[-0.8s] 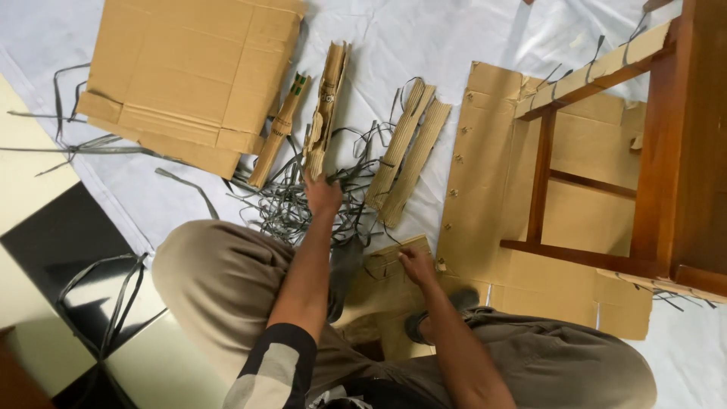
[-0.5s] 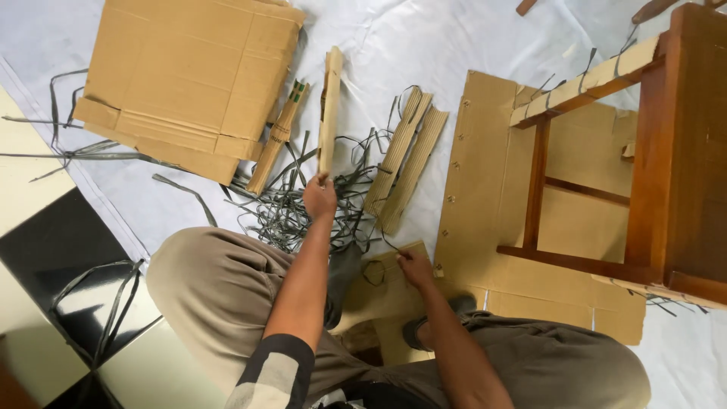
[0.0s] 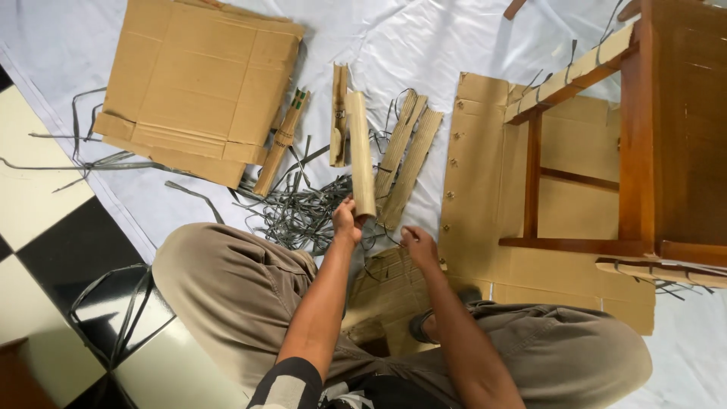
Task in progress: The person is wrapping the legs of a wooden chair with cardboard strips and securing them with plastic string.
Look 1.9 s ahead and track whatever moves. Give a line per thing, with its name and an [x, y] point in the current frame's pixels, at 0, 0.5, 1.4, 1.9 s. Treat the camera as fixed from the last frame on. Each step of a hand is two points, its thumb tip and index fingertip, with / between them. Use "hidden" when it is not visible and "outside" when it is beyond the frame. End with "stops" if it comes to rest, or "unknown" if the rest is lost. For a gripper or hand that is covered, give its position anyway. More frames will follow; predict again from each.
long folded cardboard strip: [361, 156] [433, 194] [579, 279] [598, 272]
piece of black plastic string: [396, 241] [430, 259] hidden hidden
left hand: [352, 197]/[353, 190] [388, 243]/[392, 232] [562, 279]/[571, 262] [590, 270]/[593, 254]
right hand: [402, 231]/[402, 228] [433, 218]/[438, 211] [550, 292]/[563, 280] [575, 284]/[591, 285]

